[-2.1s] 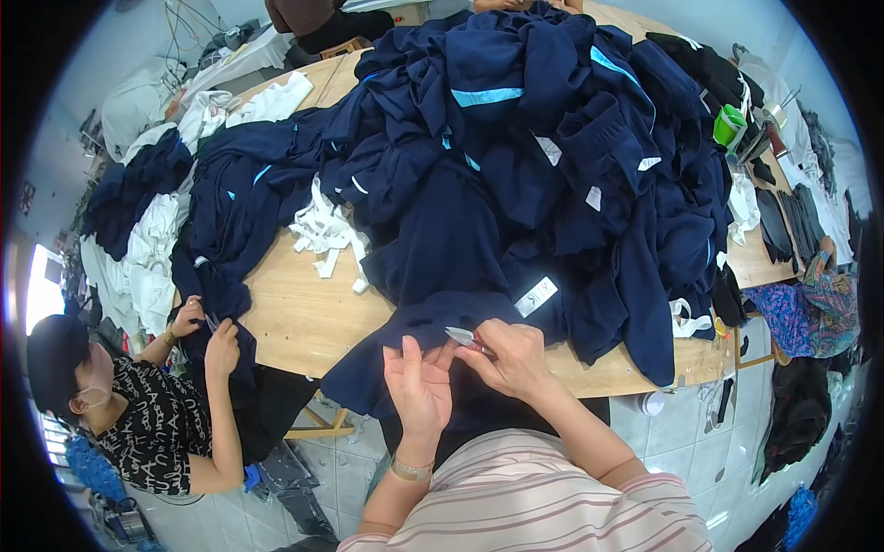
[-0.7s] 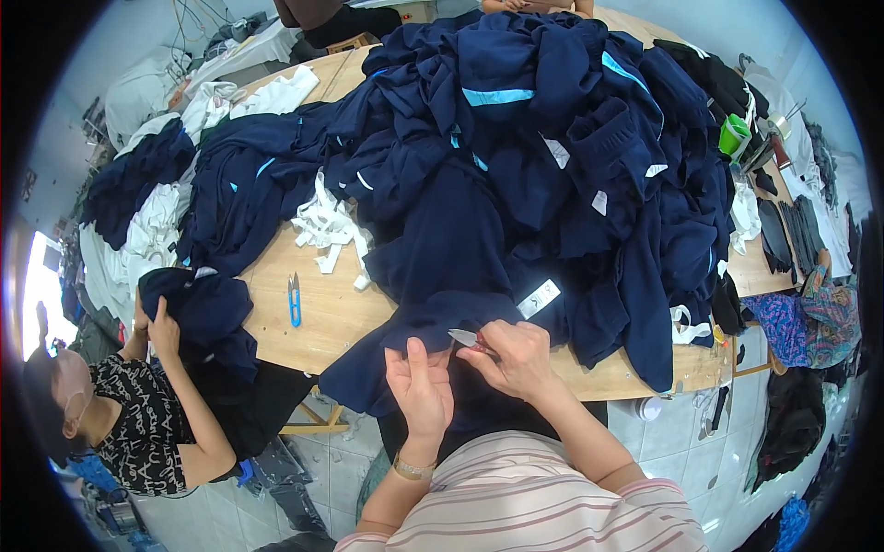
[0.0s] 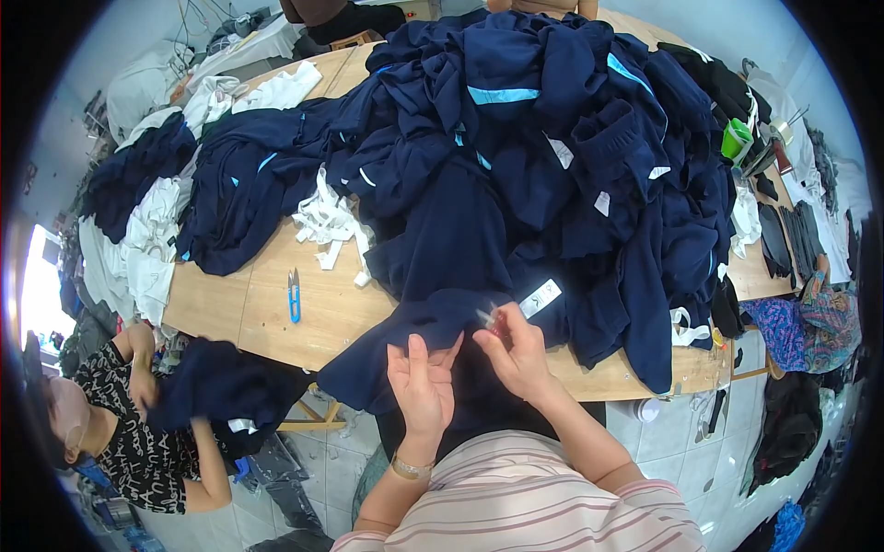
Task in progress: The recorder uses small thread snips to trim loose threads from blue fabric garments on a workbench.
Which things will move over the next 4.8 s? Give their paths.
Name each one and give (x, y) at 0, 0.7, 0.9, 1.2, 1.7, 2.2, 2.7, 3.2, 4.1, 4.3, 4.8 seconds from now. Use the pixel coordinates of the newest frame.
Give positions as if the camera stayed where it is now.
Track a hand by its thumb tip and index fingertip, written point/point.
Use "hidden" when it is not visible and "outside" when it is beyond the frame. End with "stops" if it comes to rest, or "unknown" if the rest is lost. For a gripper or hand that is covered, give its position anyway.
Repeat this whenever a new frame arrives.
red-handled thread snips: (493, 323) (479, 312) (485, 292) (487, 286) (482, 309) (471, 325) (475, 321) (467, 324) (465, 327) (481, 312) (479, 287)
left hand: (407, 335)/(423, 325) (454, 344)/(435, 318) (443, 337)/(441, 323) (405, 317)/(420, 321) (394, 312)/(408, 313) (405, 313)/(414, 312) (412, 314)/(420, 313) (425, 322)/(429, 319) (424, 317)/(431, 313) (422, 316)/(427, 313) (411, 320)/(405, 315)
right hand: (469, 336)/(492, 329) (459, 320)/(459, 326) (461, 306)/(458, 316) (453, 302)/(450, 302) (466, 326)/(490, 316) (459, 342)/(486, 323) (463, 340)/(488, 322) (460, 346)/(489, 325) (457, 346)/(487, 324) (464, 331)/(490, 312) (469, 295)/(468, 284)

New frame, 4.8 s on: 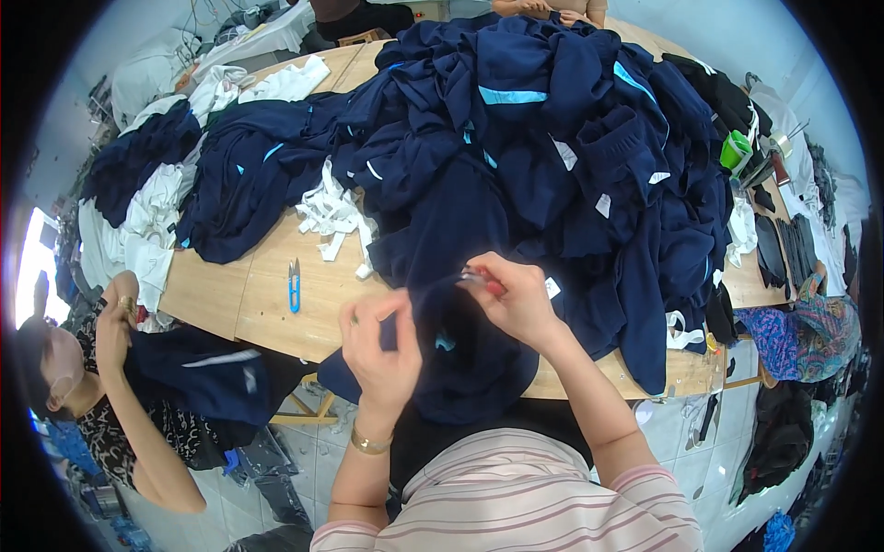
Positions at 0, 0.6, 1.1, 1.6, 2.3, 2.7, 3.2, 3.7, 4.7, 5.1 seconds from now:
red-handled thread snips: (481, 280) (472, 355) (483, 342) (494, 331) (488, 309) (498, 308) (499, 287) (505, 298) stops
left hand: (413, 310)/(408, 304) (404, 313)/(429, 310) (399, 316)/(427, 305) (413, 316)/(431, 308) (418, 314)/(443, 304) (416, 304)/(448, 324) (405, 295)/(424, 341) (407, 301)/(441, 336) (433, 324)/(449, 321) (426, 323)/(446, 318)
right hand: (470, 288)/(469, 277) (468, 341)/(464, 324) (475, 331)/(466, 317) (477, 325)/(473, 315) (462, 323)/(470, 302) (476, 311)/(473, 304) (481, 293)/(478, 308) (474, 305)/(472, 304) (467, 308)/(474, 313) (471, 305)/(476, 311)

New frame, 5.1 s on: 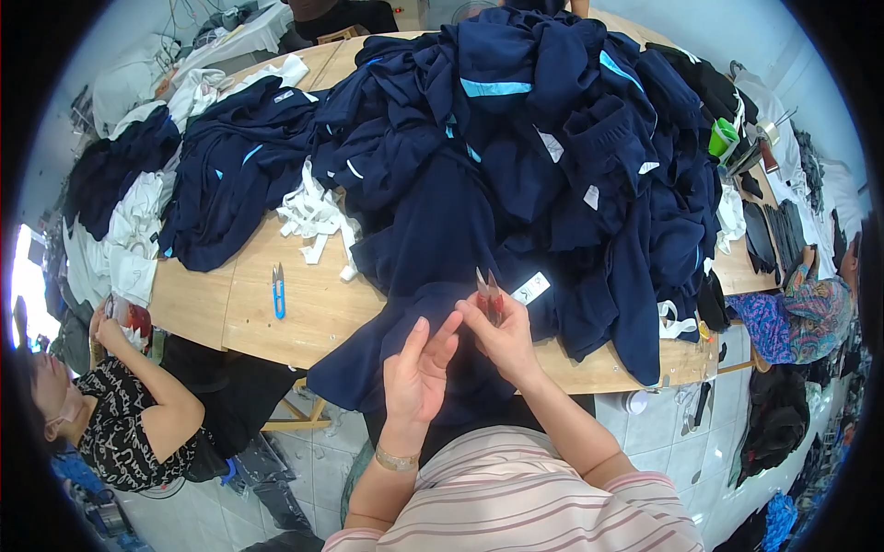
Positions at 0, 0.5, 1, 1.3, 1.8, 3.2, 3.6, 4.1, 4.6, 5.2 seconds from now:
red-handled thread snips: (490, 294) (487, 306) (462, 320) (461, 321) (461, 322) (460, 325) (461, 325) (456, 325) stops
left hand: (415, 324)/(436, 318) (413, 319)/(430, 324) (408, 320)/(433, 309) (409, 319)/(437, 310) (399, 320)/(432, 309) (396, 322)/(433, 311) (395, 321)/(429, 309) (417, 321)/(438, 317) stops
right hand: (461, 304)/(467, 310) (475, 311)/(479, 310) (454, 326)/(449, 305) (451, 328)/(449, 305) (451, 329)/(448, 306) (448, 333)/(449, 308) (450, 332)/(455, 303) (454, 338)/(455, 289) (451, 340)/(452, 287) (451, 344)/(452, 290)

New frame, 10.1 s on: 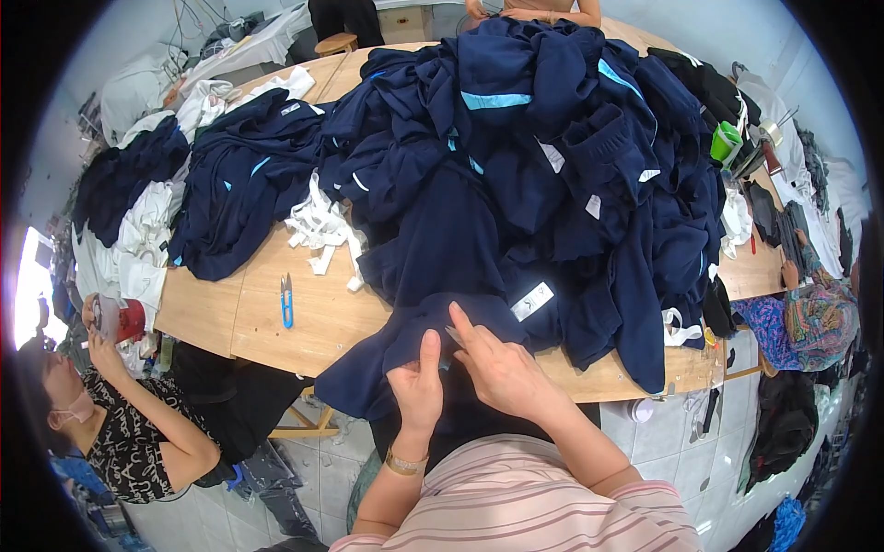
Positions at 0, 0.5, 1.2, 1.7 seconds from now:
red-handled thread snips: (457, 338) (458, 338) (469, 340) (497, 306)
left hand: (430, 336)/(439, 330) (430, 337)/(438, 331) (415, 332)/(438, 323) (394, 329)/(428, 337)
right hand: (466, 361)/(457, 305) (467, 359)/(456, 305) (459, 341)/(456, 314) (469, 311)/(462, 315)

